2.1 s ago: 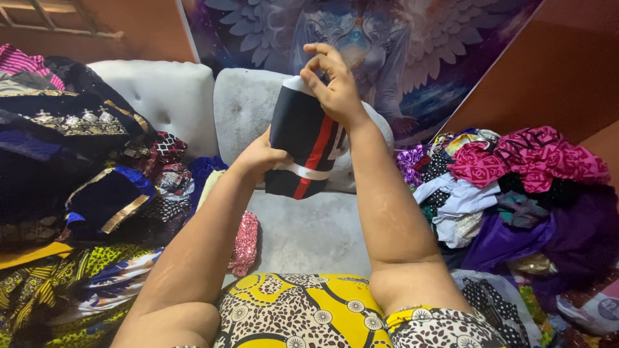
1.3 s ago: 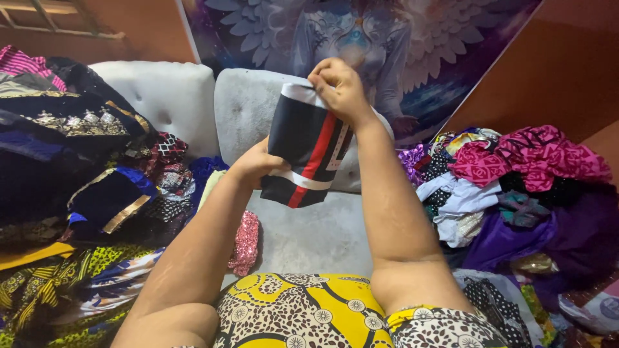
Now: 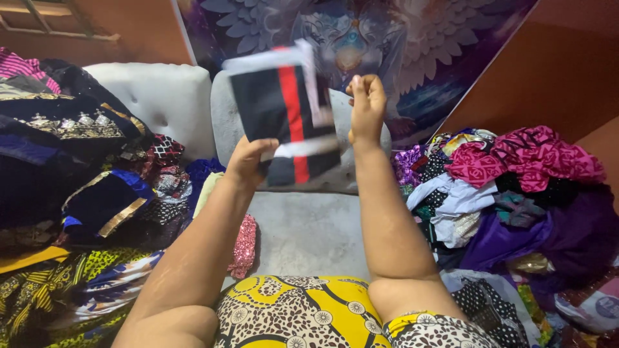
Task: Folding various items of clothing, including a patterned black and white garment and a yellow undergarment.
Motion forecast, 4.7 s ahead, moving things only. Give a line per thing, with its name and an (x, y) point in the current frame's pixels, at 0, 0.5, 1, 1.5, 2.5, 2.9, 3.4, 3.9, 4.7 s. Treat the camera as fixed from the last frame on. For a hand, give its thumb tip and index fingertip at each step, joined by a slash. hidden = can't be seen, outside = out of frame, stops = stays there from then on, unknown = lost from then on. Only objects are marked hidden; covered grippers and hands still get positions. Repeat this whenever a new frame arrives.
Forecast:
black garment with red and white stripes: (282, 116) (239, 81) (237, 74) (245, 76) (248, 123) (255, 146) (277, 146) (365, 115) (390, 120)
left hand: (273, 146)/(279, 129) (249, 104)/(260, 96) (260, 109)/(264, 96) (266, 119)/(270, 108) (252, 135)/(240, 115) (163, 131)/(218, 102) (250, 121)/(252, 107) (290, 108)/(293, 103) (324, 149)/(325, 151)
right hand: (357, 78)/(354, 86) (279, 132)/(286, 133) (297, 129)/(305, 126) (330, 112)/(304, 104) (303, 113)/(301, 93) (312, 114)/(310, 98) (332, 111)/(333, 93) (386, 105)/(378, 101) (389, 150)/(378, 149)

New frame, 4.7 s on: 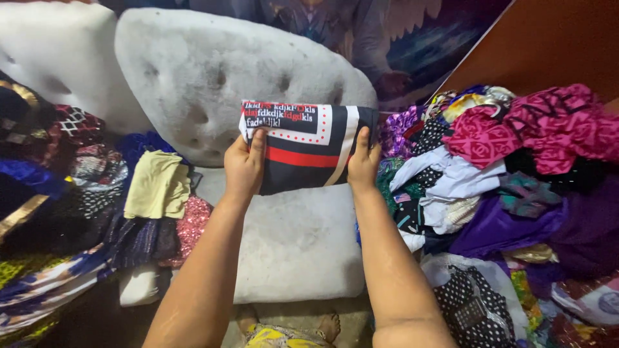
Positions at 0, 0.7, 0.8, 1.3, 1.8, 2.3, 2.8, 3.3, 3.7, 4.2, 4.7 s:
black garment with red and white stripes: (307, 143) (304, 173) (305, 175) (308, 186) (309, 185) (312, 186) (300, 204) stops
left hand: (260, 132)/(267, 132) (278, 164)/(279, 165) (281, 167)/(282, 167) (290, 178)/(291, 181) (294, 179)/(288, 181) (310, 184)/(308, 172) (309, 183)/(306, 171) (298, 188)/(293, 173) (262, 191)/(254, 174) (179, 212)/(163, 197) (92, 236)/(70, 223)
right hand: (365, 130)/(351, 125) (337, 163)/(333, 159) (336, 166)/(330, 164) (333, 177)/(328, 176) (327, 174)/(333, 171) (311, 179)/(313, 167) (310, 180)/(311, 168) (302, 181)/(302, 166) (272, 180)/(269, 163) (193, 201)/(183, 184) (106, 226)/(92, 209)

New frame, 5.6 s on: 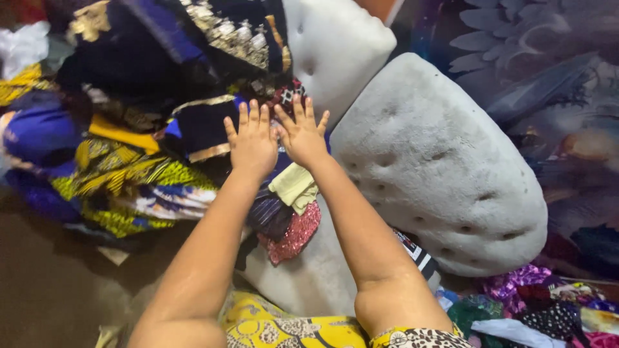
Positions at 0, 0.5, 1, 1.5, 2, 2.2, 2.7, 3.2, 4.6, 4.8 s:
pale yellow tank top: (294, 187) (294, 187) (294, 187) (303, 189) (304, 171) (317, 151) (363, 143) (388, 168) (389, 242) (410, 234)
left hand: (273, 128)/(262, 105) (298, 139)/(294, 118) (306, 164)/(307, 151) (299, 177)/(298, 179) (310, 149)/(310, 144) (327, 125)/(325, 122) (363, 95)/(370, 89) (397, 77)/(400, 61) (474, 184)/(497, 195) (449, 183)/(472, 161)
right hand: (278, 129)/(277, 106) (300, 140)/(304, 122) (307, 166)/(312, 153) (305, 178)/(305, 179) (312, 159)/(316, 154) (329, 139)/(334, 135) (395, 155)/(401, 151) (485, 187)/(489, 198) (447, 228)/(501, 160) (504, 183)/(511, 184)

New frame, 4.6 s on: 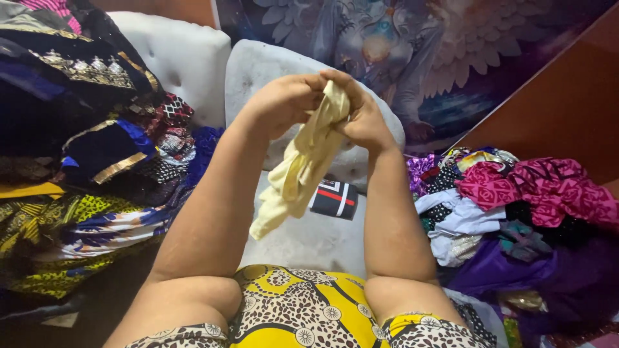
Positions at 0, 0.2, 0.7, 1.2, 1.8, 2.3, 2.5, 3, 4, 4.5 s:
pale yellow tank top: (302, 159) (312, 150) (322, 144) (327, 135) (307, 156) (318, 147) (322, 138) (314, 125) (295, 180) (307, 130)
left hand: (317, 92)/(333, 94) (310, 102)/(317, 87) (291, 136)/(290, 135) (246, 67)/(253, 61) (247, 49)/outside (228, 46)/(229, 32) (220, 28)/(222, 15) (189, 5)/outside (241, 40)/(246, 49) (334, 30)/(324, 41)
right hand: (326, 129)/(323, 74) (334, 86)/(338, 85) (378, 80)/(390, 80) (451, 85)/(437, 88) (463, 97)/(454, 102) (433, 86)/(436, 67) (458, 79)/(468, 59) (499, 92)/(499, 75) (413, 84)/(411, 73) (351, 72)/(342, 51)

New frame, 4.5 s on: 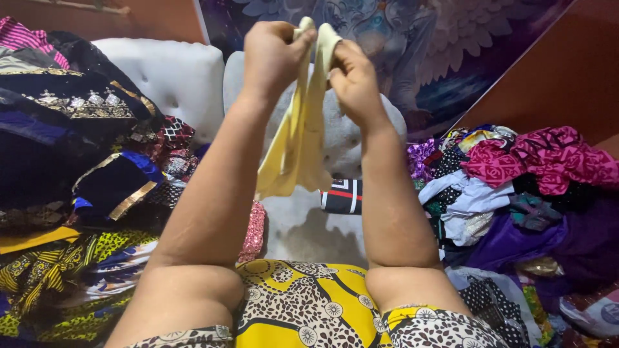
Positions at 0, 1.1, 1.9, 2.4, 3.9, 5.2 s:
pale yellow tank top: (300, 130) (293, 135) (301, 128) (307, 148) (293, 139) (290, 130)
left hand: (312, 30)/(304, 42) (275, 41)/(289, 37) (269, 35)/(258, 12) (259, 106)/(291, 135) (269, 121)/(244, 67) (235, 91)/(230, 76)
right hand: (334, 68)/(322, 49) (312, 129)/(312, 123) (330, 152)/(318, 127) (374, 84)/(346, 74) (335, 110)/(341, 94) (361, 91)/(359, 80)

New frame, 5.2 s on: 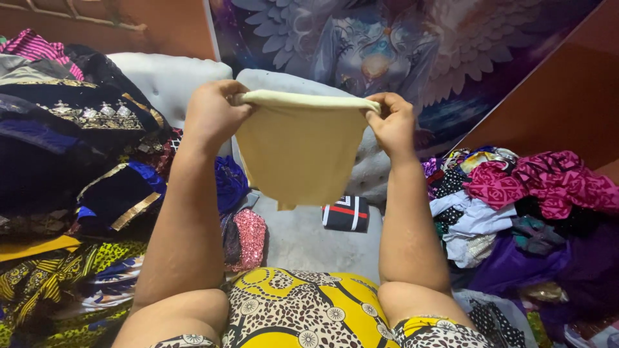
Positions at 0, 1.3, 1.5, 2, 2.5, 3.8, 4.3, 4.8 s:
pale yellow tank top: (300, 145) (308, 130) (310, 141) (302, 171) (326, 156) (273, 90) (324, 97) (309, 117)
left hand: (251, 107)/(247, 93) (213, 66)/(247, 68) (233, 67)/(254, 78) (280, 76)/(291, 89) (283, 135)/(320, 106) (244, 82)/(275, 68) (271, 127)/(243, 111) (281, 97)/(289, 102)
right hand: (369, 111)/(367, 101) (401, 88)/(396, 86) (402, 87)/(392, 84) (379, 124)/(363, 123) (388, 103)/(376, 105) (299, 129)/(302, 114) (351, 89)/(333, 78) (352, 97)/(334, 89)

